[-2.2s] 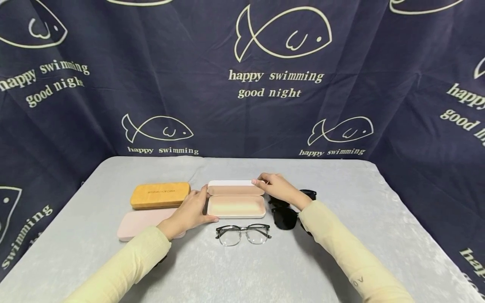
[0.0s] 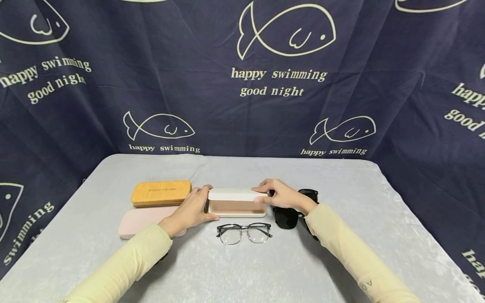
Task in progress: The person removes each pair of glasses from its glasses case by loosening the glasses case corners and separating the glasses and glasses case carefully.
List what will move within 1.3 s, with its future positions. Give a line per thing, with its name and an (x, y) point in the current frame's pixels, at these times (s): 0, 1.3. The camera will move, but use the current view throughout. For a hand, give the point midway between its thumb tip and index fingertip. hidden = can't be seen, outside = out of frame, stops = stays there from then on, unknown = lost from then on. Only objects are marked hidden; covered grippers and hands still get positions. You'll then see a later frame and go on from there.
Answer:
right hand: (258, 196) (258, 207)

